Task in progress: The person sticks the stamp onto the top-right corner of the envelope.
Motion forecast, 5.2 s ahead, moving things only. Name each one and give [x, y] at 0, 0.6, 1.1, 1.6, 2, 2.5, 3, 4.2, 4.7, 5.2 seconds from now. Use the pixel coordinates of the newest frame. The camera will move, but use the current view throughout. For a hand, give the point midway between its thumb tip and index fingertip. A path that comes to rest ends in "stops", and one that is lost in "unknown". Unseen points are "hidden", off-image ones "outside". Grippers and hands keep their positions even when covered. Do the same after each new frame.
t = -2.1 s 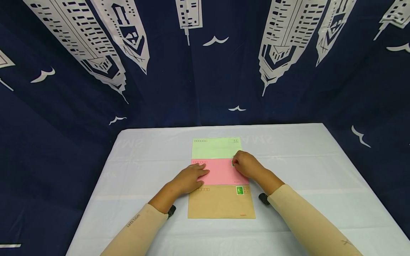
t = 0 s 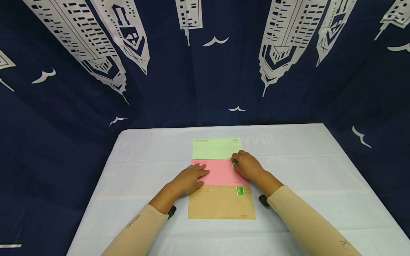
left hand: [211, 177] [211, 177] [211, 176] [210, 167] [209, 163] [207, 157] [206, 151] [212, 151] stops
right hand: [238, 164] [238, 164] [238, 162] [242, 157] [245, 156] [248, 155] [253, 155] [257, 161] stops

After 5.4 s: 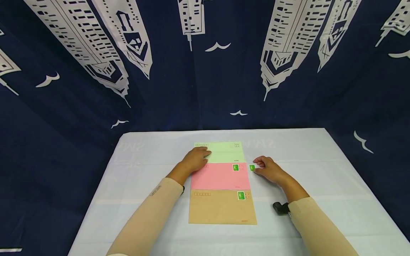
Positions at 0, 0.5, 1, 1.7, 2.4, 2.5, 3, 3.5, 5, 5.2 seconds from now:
green postage stamp: [252, 168] [252, 168] [252, 167] [252, 167] [252, 165] [253, 165] [254, 162] [252, 158] [241, 147] [240, 146]
right hand: [258, 166] [258, 166] [258, 167] [259, 168] [260, 166] [260, 166] [261, 163] [259, 158] [248, 148] [247, 147]

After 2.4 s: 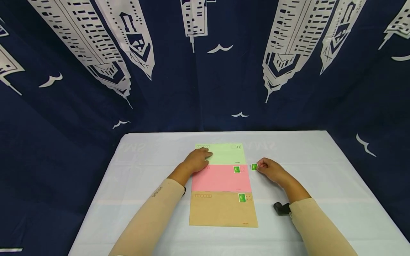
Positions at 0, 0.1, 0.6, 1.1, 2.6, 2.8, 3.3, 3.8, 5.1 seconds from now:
green postage stamp: [254, 167] [254, 167] [255, 164] [253, 160] [242, 149] [241, 147] [239, 147] [237, 146] [235, 146]
right hand: [261, 167] [261, 168] [262, 165] [260, 160] [250, 150] [249, 149] [246, 148] [245, 147] [242, 146]

